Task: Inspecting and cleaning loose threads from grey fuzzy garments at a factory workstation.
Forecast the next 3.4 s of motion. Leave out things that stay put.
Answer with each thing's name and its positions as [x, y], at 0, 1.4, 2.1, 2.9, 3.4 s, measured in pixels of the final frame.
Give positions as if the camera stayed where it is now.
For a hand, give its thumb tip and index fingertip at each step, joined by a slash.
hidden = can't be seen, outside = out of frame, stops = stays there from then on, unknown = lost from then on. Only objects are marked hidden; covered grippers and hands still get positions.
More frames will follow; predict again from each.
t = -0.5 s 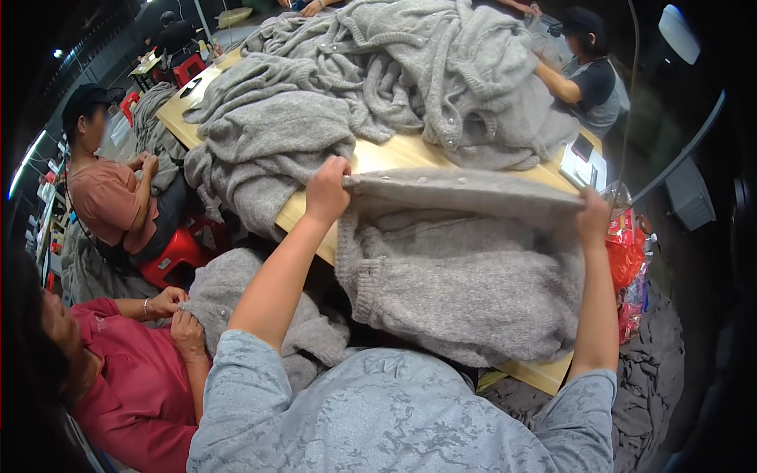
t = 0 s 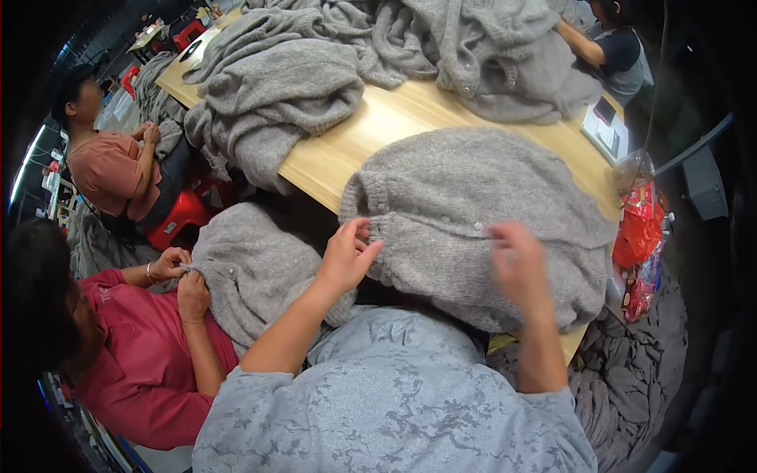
left hand: [376, 243]/[367, 229] [375, 231]/[377, 217] [385, 200]/[382, 184] [366, 199]/[367, 195] [369, 199]/[370, 197]
right hand: [500, 250]/[496, 233] [385, 205]/[385, 198] [385, 190]/[385, 193] [656, 178]/[658, 176] [669, 185]/[669, 184]

